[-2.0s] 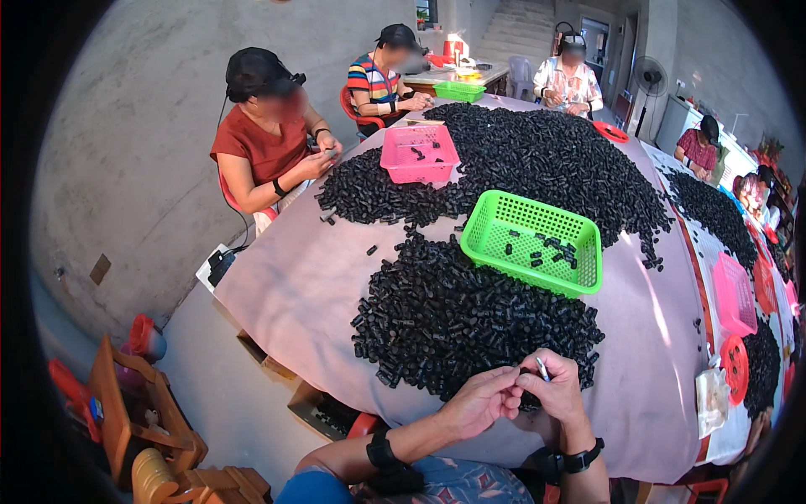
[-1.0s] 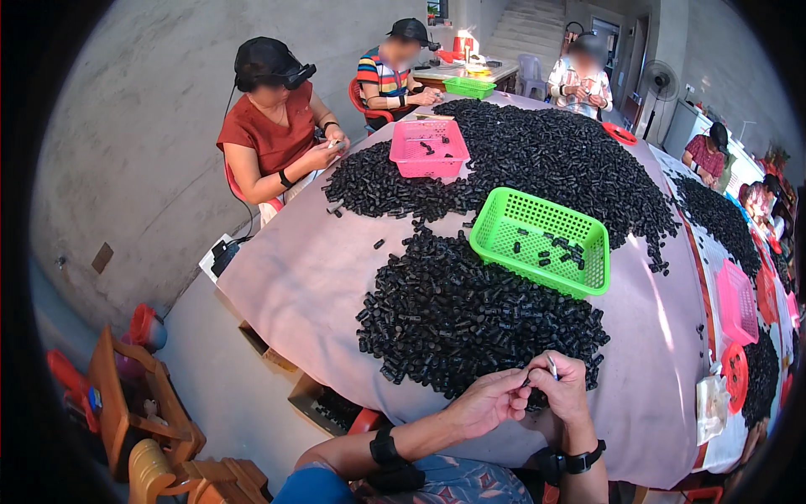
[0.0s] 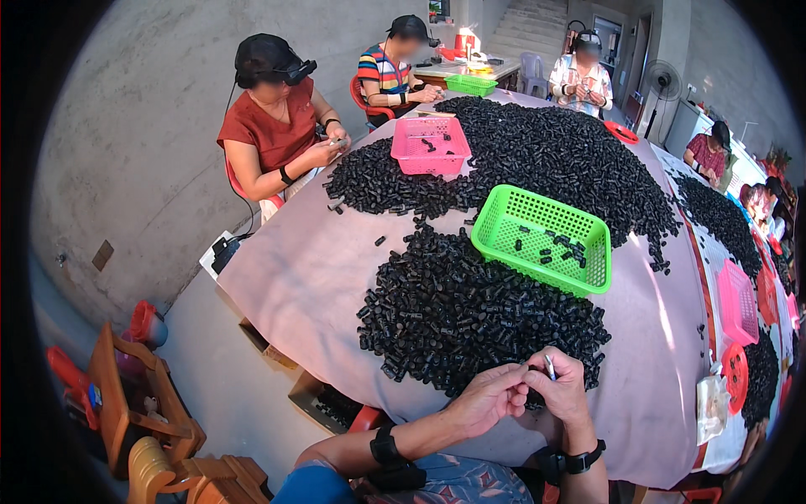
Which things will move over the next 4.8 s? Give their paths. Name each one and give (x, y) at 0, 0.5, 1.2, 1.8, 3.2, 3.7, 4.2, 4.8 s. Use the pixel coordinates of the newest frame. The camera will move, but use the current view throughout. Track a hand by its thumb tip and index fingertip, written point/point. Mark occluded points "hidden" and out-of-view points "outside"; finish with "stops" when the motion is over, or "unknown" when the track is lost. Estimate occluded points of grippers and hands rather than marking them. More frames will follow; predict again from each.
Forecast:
left hand: (519, 369)/(524, 377) (519, 368)/(525, 375) (520, 369)/(529, 376) (519, 368)/(529, 376) (522, 367)/(527, 394) unknown

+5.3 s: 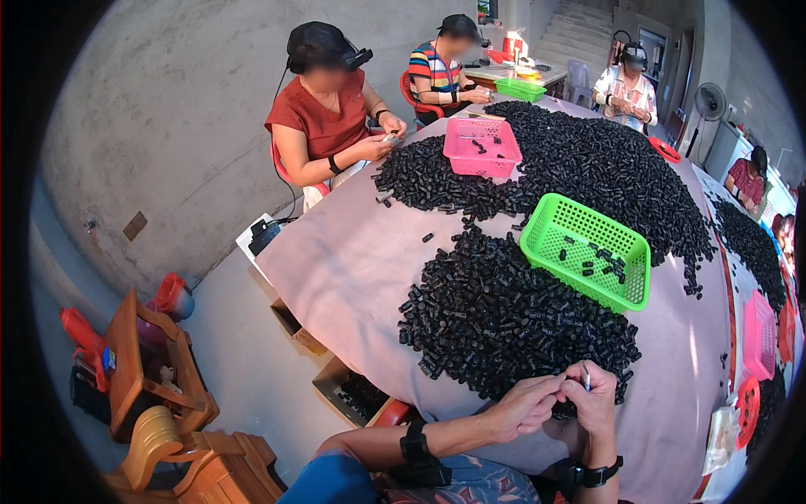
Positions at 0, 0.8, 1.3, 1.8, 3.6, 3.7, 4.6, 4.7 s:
small silver trimming blade: (586, 378) (586, 379) (587, 377) (587, 378) (588, 382) (587, 382) (608, 326) (602, 324)
left hand: (556, 375)/(558, 398) (556, 376)/(563, 387) (557, 376)/(559, 389) (556, 378)/(562, 388) (558, 382)/(562, 392) (557, 381)/(562, 392) (562, 396)/(564, 404) (562, 395)/(563, 403)
right hand: (562, 383)/(566, 379) (560, 386)/(568, 380) (565, 381)/(568, 377) (564, 382)/(568, 379) (564, 385)/(568, 383) (564, 384)/(569, 382) (599, 332)/(603, 326) (594, 333)/(597, 325)

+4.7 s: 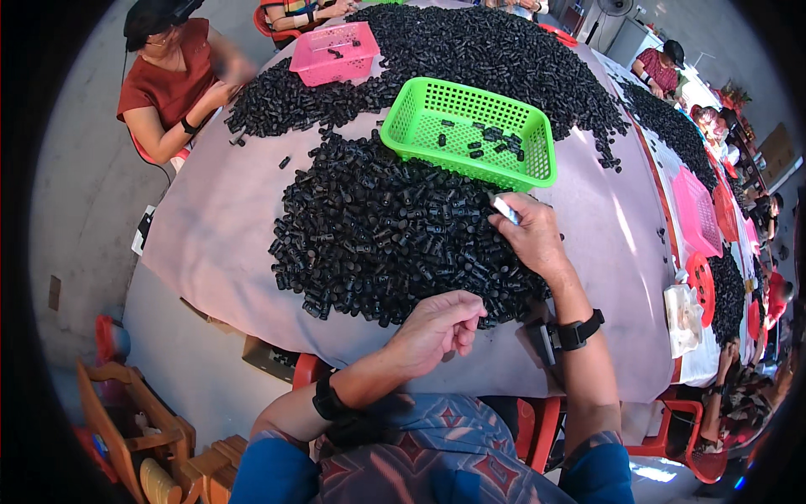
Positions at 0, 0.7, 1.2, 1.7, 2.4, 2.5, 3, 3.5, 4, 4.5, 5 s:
small silver trimming blade: (505, 209) (515, 234) (484, 279) (495, 274) (501, 265) (500, 269) (501, 270) (495, 273) stops
small black plastic part: hidden (490, 237) (468, 277) stops
left hand: (475, 303)/(481, 313) (460, 286)/(471, 296) (457, 280)/(471, 293) (452, 283)/(466, 284) (453, 281)/(466, 282) stops
right hand: (497, 221)/(500, 211) (487, 247)/(490, 231) (460, 297)/(463, 262) (463, 290)/(474, 270) (475, 273)/(470, 267) (472, 278)/(470, 267) (474, 276)/(471, 266) (469, 279)/(468, 267) stops

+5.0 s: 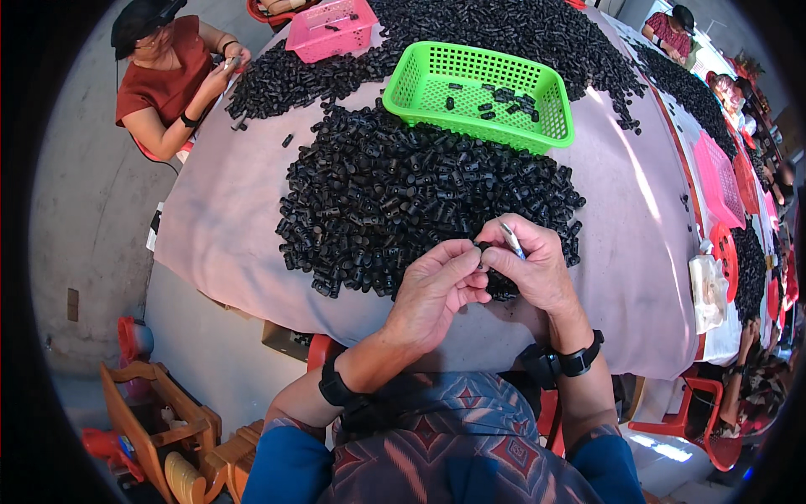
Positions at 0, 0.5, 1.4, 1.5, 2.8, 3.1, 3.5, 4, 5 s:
small silver trimming blade: (511, 239) (505, 234) (526, 217) (527, 221) (507, 230) (511, 232) (511, 236) (511, 240) (492, 248)
small black plastic part: (482, 249) (473, 242) (474, 246) (464, 236) (483, 252) (477, 248) (482, 257) (479, 258) (470, 244)
left hand: (469, 252)/(478, 247) (460, 244)/(473, 237) (453, 240)/(469, 237) (450, 237)/(466, 234) (464, 252)/(475, 246) (461, 247)/(475, 242) (470, 252)/(485, 250) (468, 250)/(484, 249) (457, 241)/(470, 245)
right hand: (485, 253)/(483, 239) (493, 248)/(489, 235) (510, 233)/(507, 232) (521, 230)/(515, 230) (495, 235)/(499, 234) (493, 244)/(495, 235) (484, 248)/(485, 248) (483, 249)/(484, 248) (488, 249)/(494, 249)

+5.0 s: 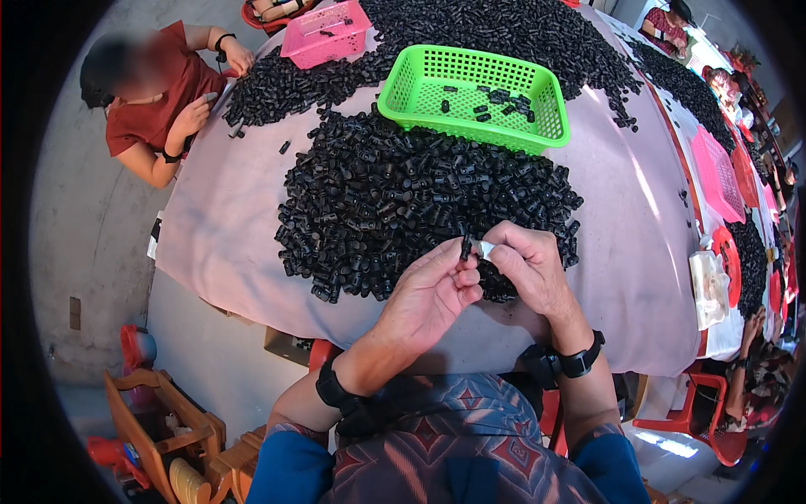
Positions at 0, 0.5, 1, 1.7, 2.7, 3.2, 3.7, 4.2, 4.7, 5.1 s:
small silver trimming blade: (489, 251) (485, 255) (489, 252) (487, 254) (507, 241) (543, 128) (487, 181) (522, 233) (510, 246) (507, 248)
left hand: (453, 244)/(466, 248) (452, 244)/(464, 246) (450, 245)/(463, 245) (451, 246)/(462, 248) (464, 253)/(480, 258) (495, 279)/(508, 291) unknown
right hand: (484, 252)/(491, 252) (482, 258)/(487, 259) (486, 254)/(493, 257) (481, 253)/(493, 256) (482, 254)/(487, 251) (524, 132)/(529, 129) (485, 195)/(494, 189) (497, 244)/(497, 234) (482, 262)/(487, 241) (479, 263)/(482, 244)

